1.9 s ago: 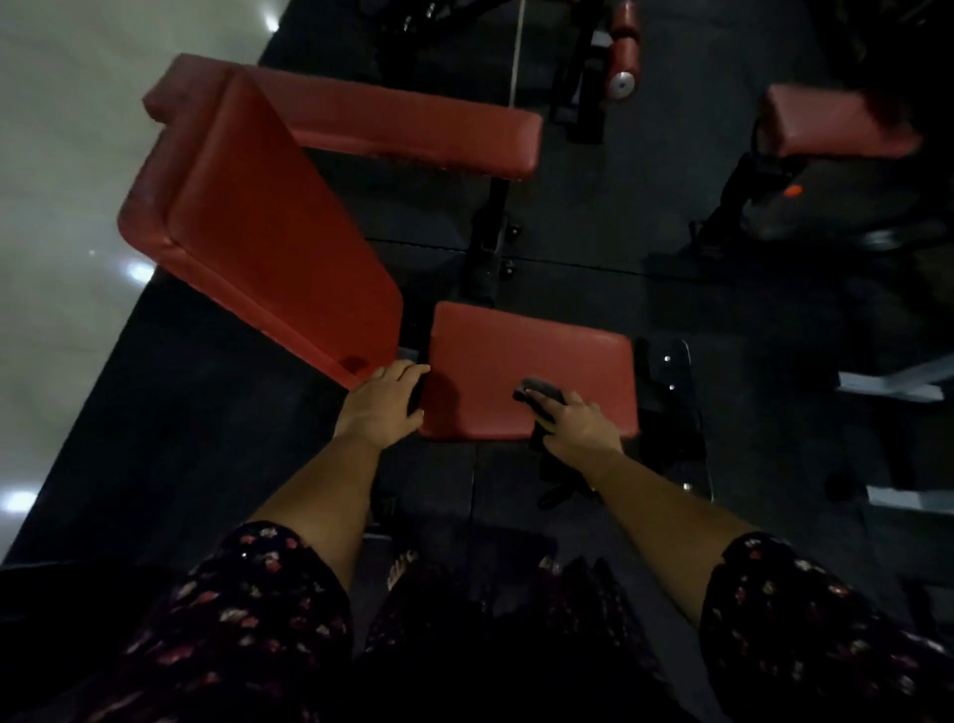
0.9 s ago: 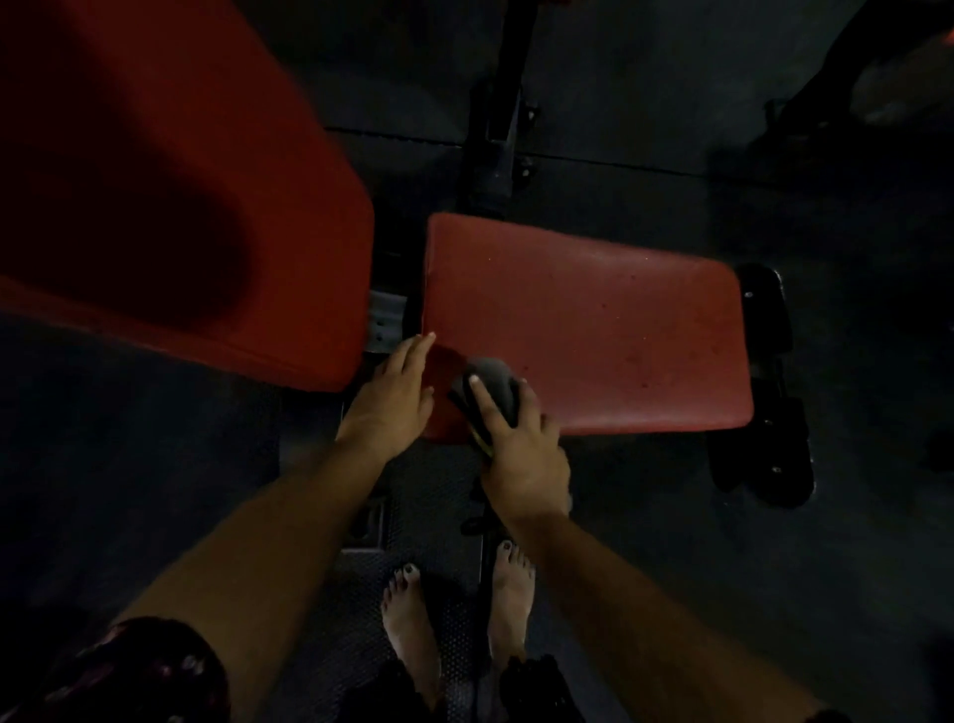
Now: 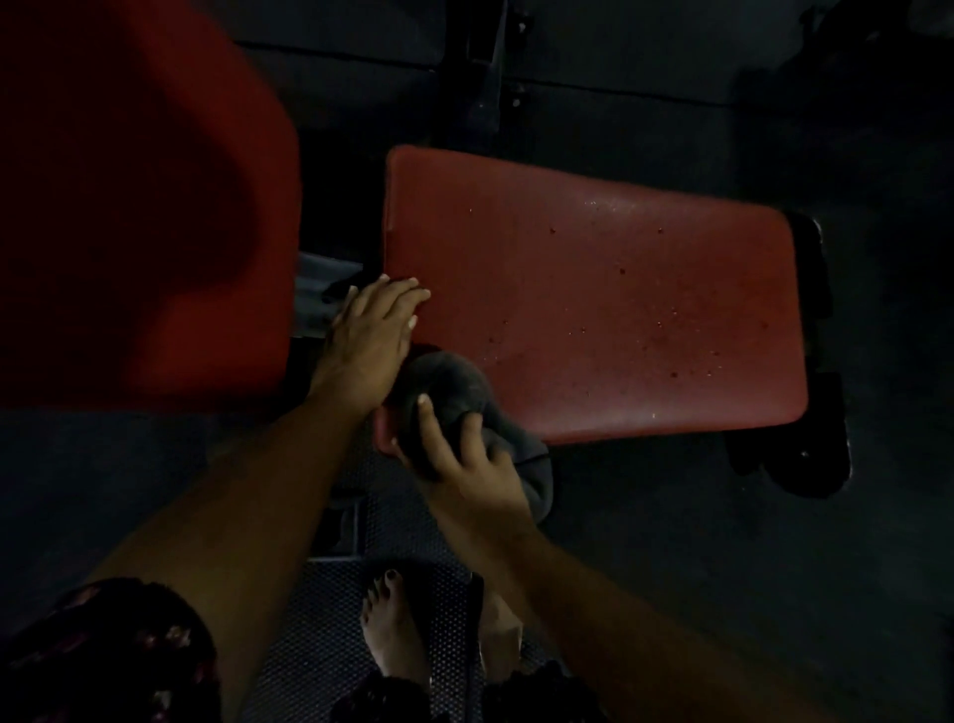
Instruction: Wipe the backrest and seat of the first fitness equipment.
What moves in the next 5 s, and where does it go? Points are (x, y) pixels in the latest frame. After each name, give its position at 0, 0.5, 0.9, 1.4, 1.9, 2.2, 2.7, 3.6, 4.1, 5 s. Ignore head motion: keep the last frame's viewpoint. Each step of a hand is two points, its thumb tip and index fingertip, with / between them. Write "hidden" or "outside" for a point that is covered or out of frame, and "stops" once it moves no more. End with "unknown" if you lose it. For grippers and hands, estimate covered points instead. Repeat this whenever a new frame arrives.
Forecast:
gray and yellow cleaning cloth: (462, 425) (468, 401) (634, 401) (708, 411) (807, 416) (791, 388) (514, 358) (458, 301) (740, 360) (802, 349)
left hand: (404, 317)/(420, 289) (402, 327)/(397, 290) (493, 432)/(510, 386) (540, 438)/(561, 381) (543, 436)/(572, 388) (530, 420)/(527, 364) (467, 431)/(375, 350) (469, 430)/(379, 341) (546, 420)/(521, 305) (512, 379)/(488, 315)
right hand: (432, 459)/(411, 427) (462, 448)/(427, 408) (620, 465)/(606, 395) (651, 445)/(673, 377) (770, 448)/(781, 388) (745, 394)/(774, 333) (492, 411)/(479, 343) (465, 337)/(419, 301) (731, 403)/(706, 342) (767, 346)/(801, 291)

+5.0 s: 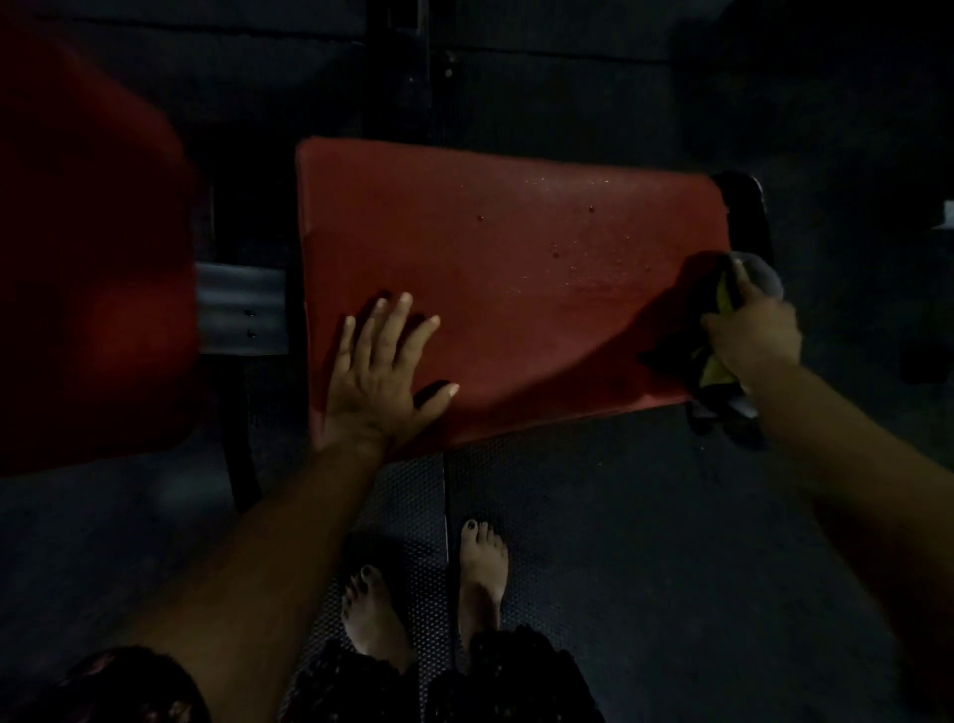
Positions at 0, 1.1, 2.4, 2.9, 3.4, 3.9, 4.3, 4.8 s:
gray and yellow cleaning cloth: (735, 321) (353, 232) (675, 270) (581, 223) (560, 220) (341, 191) (586, 206) (584, 205)
left hand: (449, 378)/(419, 314) (405, 412)/(349, 329) (449, 327)/(421, 265) (445, 326)/(418, 272) (404, 353)/(352, 280) (394, 367)/(344, 287) (421, 348)/(394, 260) (452, 331)/(424, 209)
right hand: (702, 320)/(732, 261) (339, 277)/(313, 242) (665, 306)/(652, 252) (552, 251)/(541, 197) (526, 268)/(543, 173) (323, 224)/(292, 174) (578, 250)/(552, 195) (574, 237)/(560, 184)

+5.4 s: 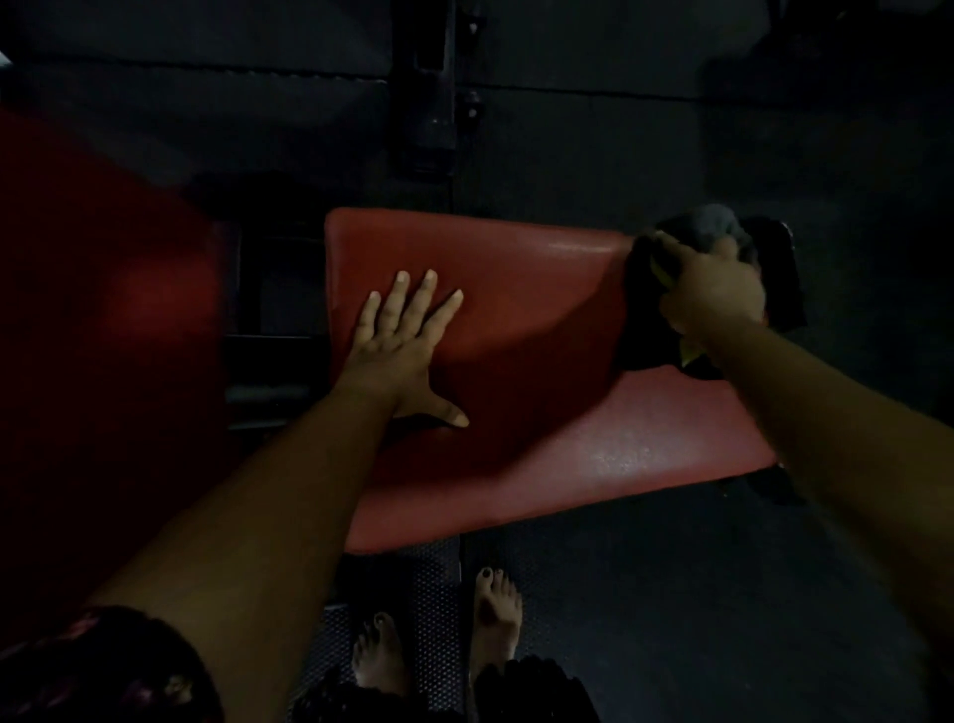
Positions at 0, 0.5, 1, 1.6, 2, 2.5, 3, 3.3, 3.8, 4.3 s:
gray and yellow cleaning cloth: (701, 256) (391, 200) (434, 185) (732, 237) (762, 254) (784, 332) (782, 462) (710, 494) (443, 569) (344, 645)
left hand: (467, 425)/(454, 285) (468, 409)/(450, 287) (467, 416)/(457, 284) (465, 424)/(454, 286) (471, 426)/(456, 285) (667, 456)/(717, 344) (625, 488)/(659, 400) (530, 474)/(527, 396) (370, 478)/(369, 425) (352, 477)/(363, 437)
right hand: (663, 286)/(654, 226) (374, 256)/(345, 229) (484, 212)/(462, 190) (719, 258)/(713, 219) (741, 292)/(730, 230) (764, 368)/(767, 302) (761, 461)/(806, 413) (724, 482)/(767, 472) (438, 551)/(492, 518) (335, 666)/(324, 578)

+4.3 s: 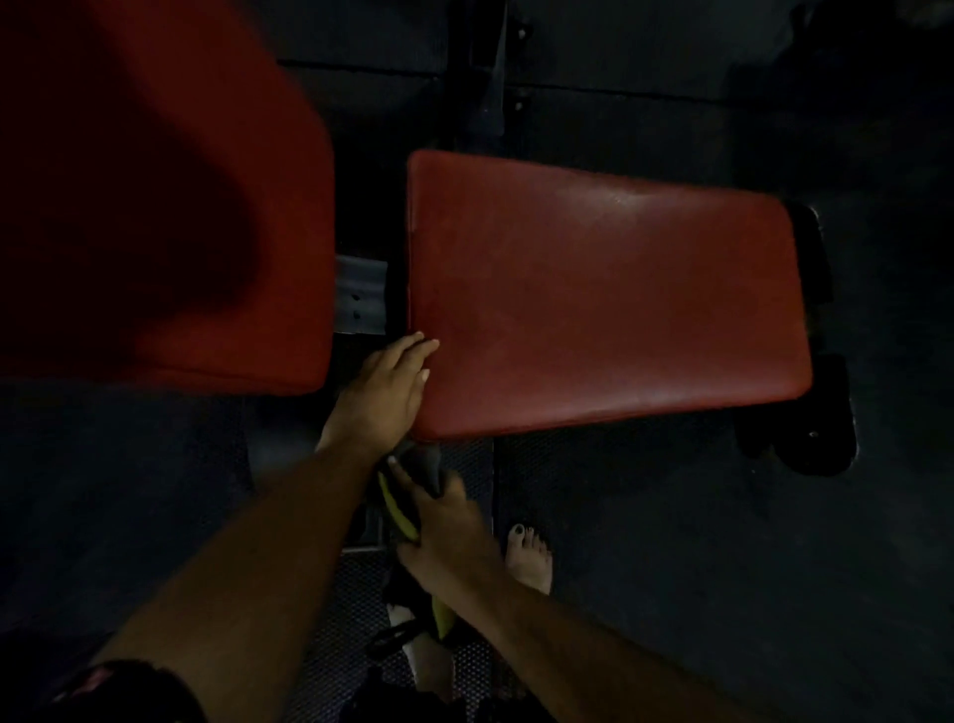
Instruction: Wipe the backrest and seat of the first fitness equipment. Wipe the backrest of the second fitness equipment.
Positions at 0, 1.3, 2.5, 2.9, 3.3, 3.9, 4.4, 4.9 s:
gray and yellow cleaning cloth: (413, 514) (436, 186) (691, 247) outside hidden hidden hidden outside
left hand: (424, 370)/(432, 341) (483, 378)/(435, 289) (531, 308)/(551, 172) (729, 160)/outside unknown
right hand: (404, 532)/(396, 456) (423, 230)/(398, 204) (674, 258)/(656, 188) outside unknown

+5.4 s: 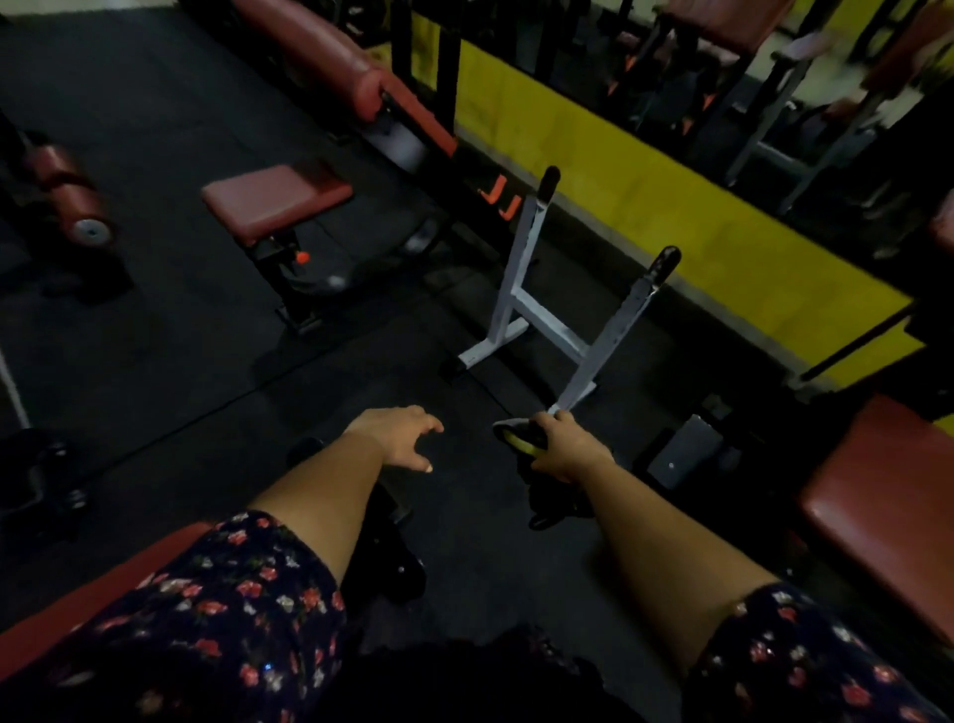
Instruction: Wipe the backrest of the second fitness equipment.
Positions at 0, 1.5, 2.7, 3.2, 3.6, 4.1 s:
gray and yellow cleaning cloth: (537, 459) (325, 218) outside outside outside outside
left hand: (431, 466)/(441, 424) (271, 257)/(244, 236) outside outside outside outside
right hand: (534, 466)/(533, 425) (331, 222)/(305, 206) outside outside outside outside

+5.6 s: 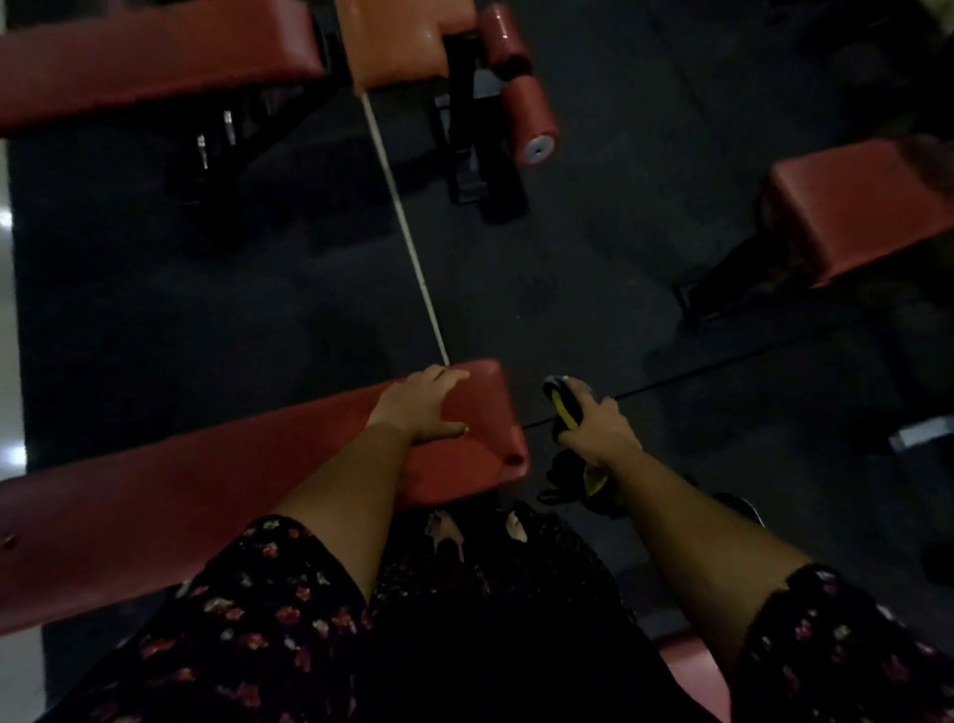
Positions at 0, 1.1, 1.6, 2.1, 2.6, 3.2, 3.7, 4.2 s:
gray and yellow cleaning cloth: (574, 440) (531, 452) (443, 392) (495, 412) (494, 478) (474, 416) (451, 473) (432, 416)
left hand: (465, 430)/(465, 370) (416, 419)/(439, 354) (385, 422)/(391, 373) (402, 434)/(418, 377) (399, 436)/(416, 377) (388, 443)/(410, 382) (387, 441)/(406, 380) (359, 439)/(372, 379)
right hand: (560, 436)/(567, 377) (518, 459)/(527, 422) (403, 394)/(403, 371) (469, 420)/(472, 388) (460, 500)/(469, 450) (443, 426)/(442, 399) (420, 479)/(427, 446) (401, 424)/(400, 390)

